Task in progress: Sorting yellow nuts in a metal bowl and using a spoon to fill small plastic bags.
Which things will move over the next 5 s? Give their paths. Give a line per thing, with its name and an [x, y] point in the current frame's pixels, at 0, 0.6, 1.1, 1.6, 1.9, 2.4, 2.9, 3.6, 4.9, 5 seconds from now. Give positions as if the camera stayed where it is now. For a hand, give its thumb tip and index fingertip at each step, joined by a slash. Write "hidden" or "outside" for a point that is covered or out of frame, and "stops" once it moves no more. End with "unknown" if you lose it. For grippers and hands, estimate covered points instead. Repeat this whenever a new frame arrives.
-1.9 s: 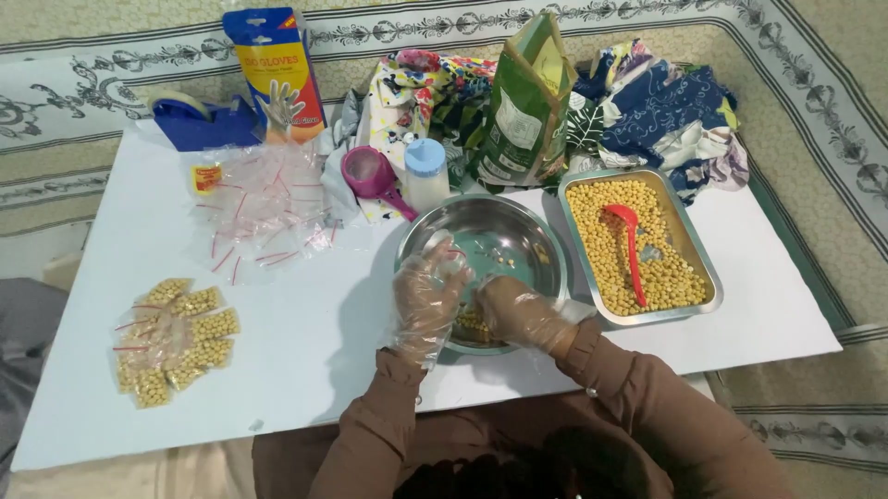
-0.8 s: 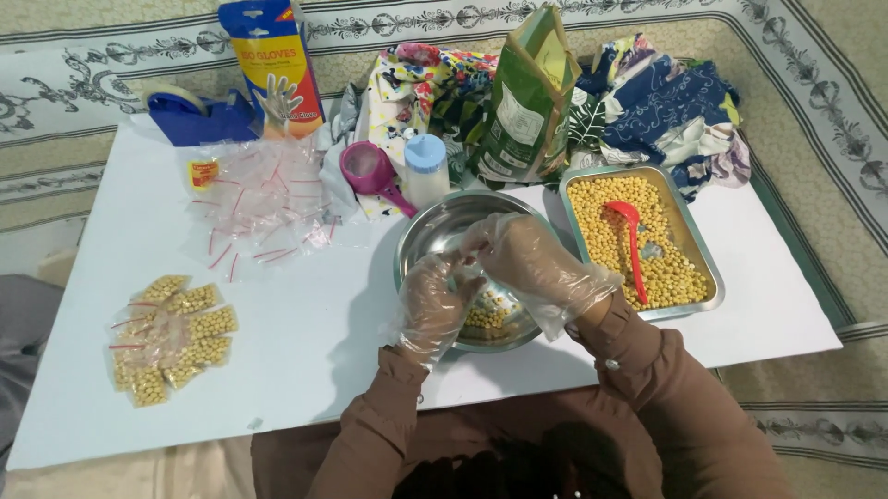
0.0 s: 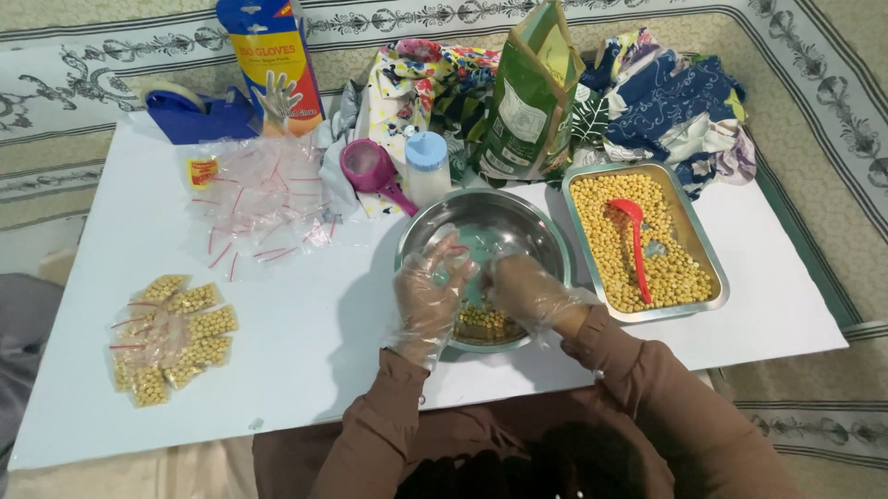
left hand: [478, 261]/[455, 231] [479, 264]/[458, 229] [472, 266]/[450, 227] [488, 278]/[470, 237] [487, 278]/[474, 244] [501, 270]/[489, 260] [480, 272]/[457, 232] [479, 268]/[456, 232] [483, 275]/[476, 245] [487, 263]/[484, 263]
right hand: [490, 295]/[489, 293] [472, 331]/[485, 318] [478, 322]/[487, 312] [499, 272]/[501, 273] [476, 262]/[470, 253] [467, 258]/[458, 247] [502, 282]/[489, 264] [484, 314]/[487, 292] [465, 260]/[459, 253] [469, 253]/[460, 249]

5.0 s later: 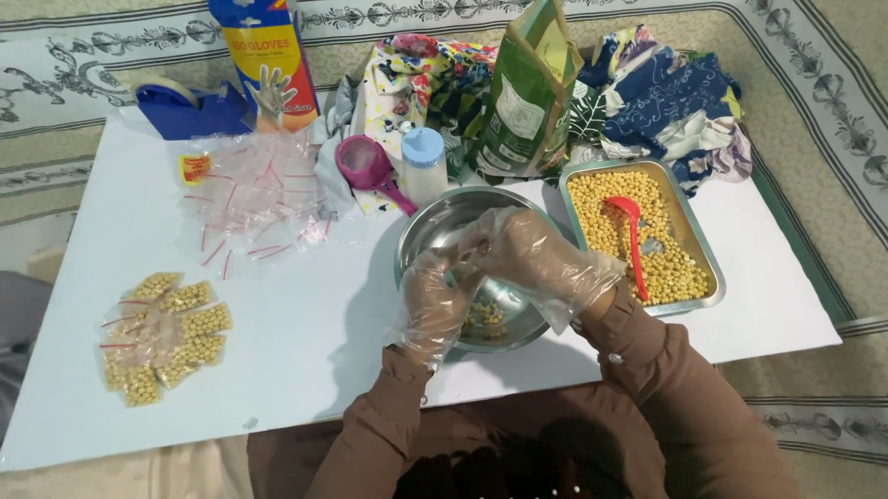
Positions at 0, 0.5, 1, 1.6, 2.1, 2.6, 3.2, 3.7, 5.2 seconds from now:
small clear zip bag of yellow nuts: [462, 270] [463, 269] [452, 261] [454, 258] [454, 260] [464, 268] [465, 273] [463, 273] [449, 255]
left hand: [484, 259]/[481, 258] [494, 256]/[483, 232] [483, 267]/[466, 234] [481, 264]/[461, 228] [484, 268]/[466, 233] [477, 266]/[473, 235] [486, 270]/[480, 252] [495, 272]/[481, 253] [470, 257]/[443, 220]
right hand: [466, 249]/[457, 245] [440, 249]/[443, 245] [505, 314]/[502, 309] [513, 329]/[535, 338] [479, 304]/[493, 313] [495, 251]/[489, 250] [474, 256]/[460, 256] [471, 258]/[459, 257] [457, 290]/[468, 289]

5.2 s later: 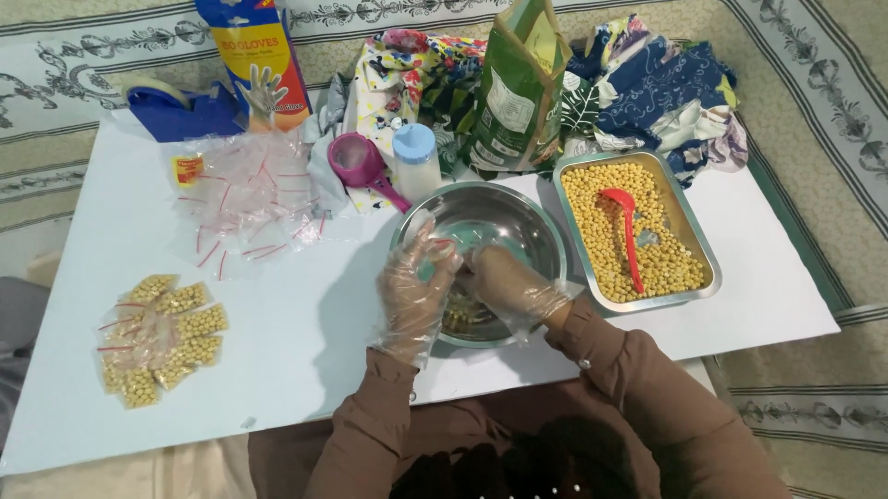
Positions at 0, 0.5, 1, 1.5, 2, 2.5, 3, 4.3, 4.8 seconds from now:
small clear zip bag of yellow nuts: [441, 254] [440, 256] [445, 261] [447, 261] [457, 272] [449, 267] [440, 259] [445, 264] [453, 276]
left hand: [462, 255]/[435, 219] [459, 258]/[437, 225] [465, 266]/[447, 232] [471, 268]/[453, 230] [479, 287]/[466, 239] [471, 269]/[460, 231] [462, 264]/[440, 224] [460, 274]/[443, 229] [462, 280]/[454, 239]
right hand: [450, 288]/[462, 287] [464, 329]/[469, 324] [485, 333]/[486, 327] [485, 319]/[491, 321] [497, 282]/[495, 273] [475, 264]/[466, 252] [495, 305]/[493, 290] [469, 306]/[474, 311] [468, 282]/[466, 270]

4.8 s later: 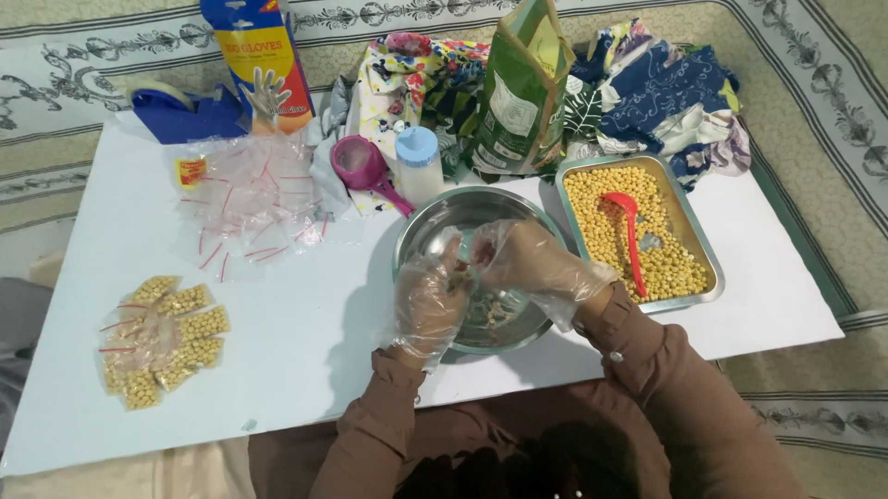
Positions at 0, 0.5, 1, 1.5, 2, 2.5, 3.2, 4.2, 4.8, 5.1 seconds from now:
small clear zip bag of yellow nuts: [458, 276] [457, 275] [442, 258] [433, 253] [450, 263] [452, 267] [454, 267] stops
left hand: [468, 280]/[459, 239] [470, 277]/[468, 246] [456, 262]/[439, 222] [439, 260]/[420, 236] [459, 266]/[443, 228] [458, 265]/[444, 228] [464, 273]/[448, 232] [468, 276]/[457, 236] stops
right hand: [474, 282]/[472, 270] [460, 271]/[453, 259] [483, 247]/[471, 236] [460, 301]/[459, 296] [478, 319]/[491, 301] [484, 317]/[492, 321] [475, 330]/[483, 329] [455, 288]/[448, 282] [483, 292]/[479, 286] [470, 309]/[484, 311]

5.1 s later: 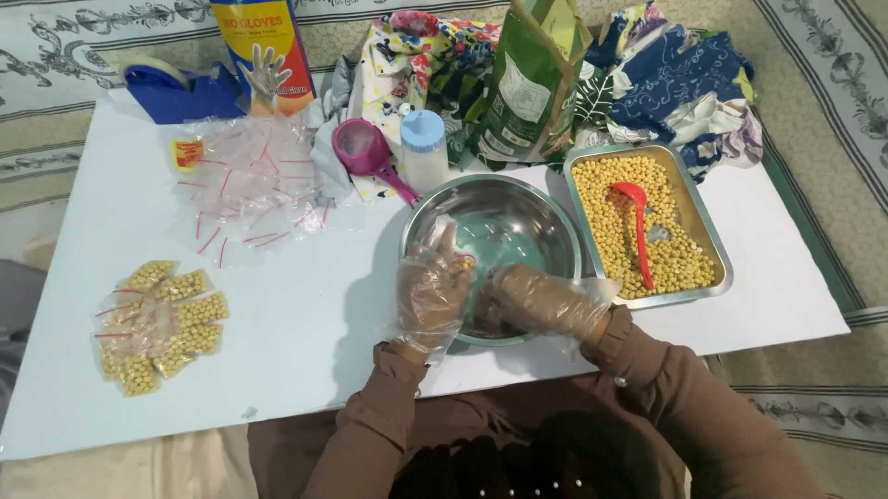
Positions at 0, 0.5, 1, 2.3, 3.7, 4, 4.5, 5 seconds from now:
small clear zip bag of yellow nuts: [461, 265] [461, 262] [463, 263] [468, 274] [478, 273] [480, 278] [466, 276] [378, 298]
left hand: [470, 273]/[455, 231] [473, 268]/[453, 226] [473, 271]/[456, 225] [477, 280]/[460, 230] [500, 282]/[489, 250] [493, 283]/[488, 264] [467, 260]/[469, 260] [366, 282]/[368, 284]
right hand: [473, 303]/[487, 305] [488, 308]/[493, 304] [487, 299]/[495, 302] [494, 309]/[495, 305] [548, 244]/[507, 241] [575, 271]/[526, 227] [465, 265]/[461, 250] [384, 272]/[387, 266]

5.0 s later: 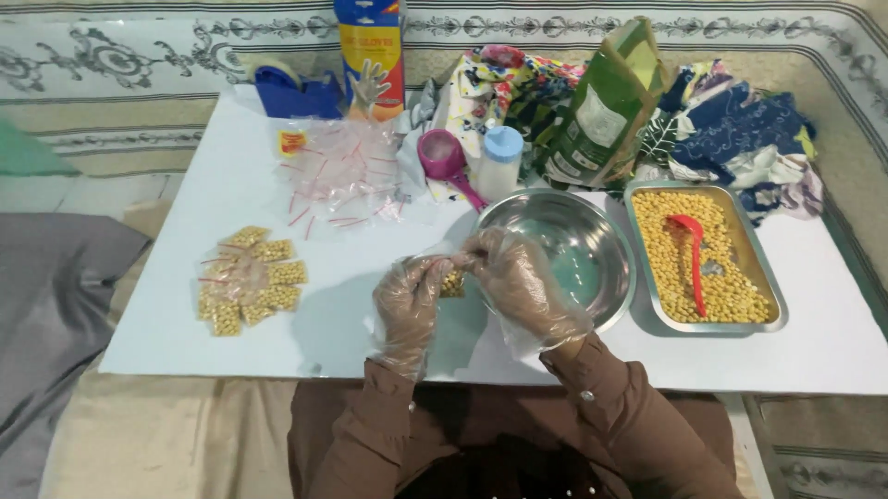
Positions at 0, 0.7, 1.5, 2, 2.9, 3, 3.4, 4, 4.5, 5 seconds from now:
small clear zip bag of yellow nuts: [451, 279] [301, 324] [222, 274] [229, 272] [236, 254] stops
red plastic spoon: [695, 252] [695, 252] [695, 252] [695, 252] [695, 252] [695, 252] [688, 246] [704, 244] [759, 240] [744, 233]
left hand: [449, 258]/[450, 260] [276, 312]/[276, 312] [175, 273]/[162, 243] [169, 299]/[153, 293] [434, 206]/[420, 170] [512, 219]/[506, 181] [680, 287]/[689, 255] [663, 289]/[656, 267] [672, 300]/[666, 276] [646, 306]/[639, 264]
right hand: [453, 261]/[456, 256] [292, 307]/[300, 306] [199, 257]/[204, 258] [229, 270]/[221, 256] [442, 197]/[437, 164] [516, 204]/[516, 172] [679, 267]/[681, 261] [724, 269]/[721, 264] [790, 242]/[800, 221] [786, 249]/[810, 215]

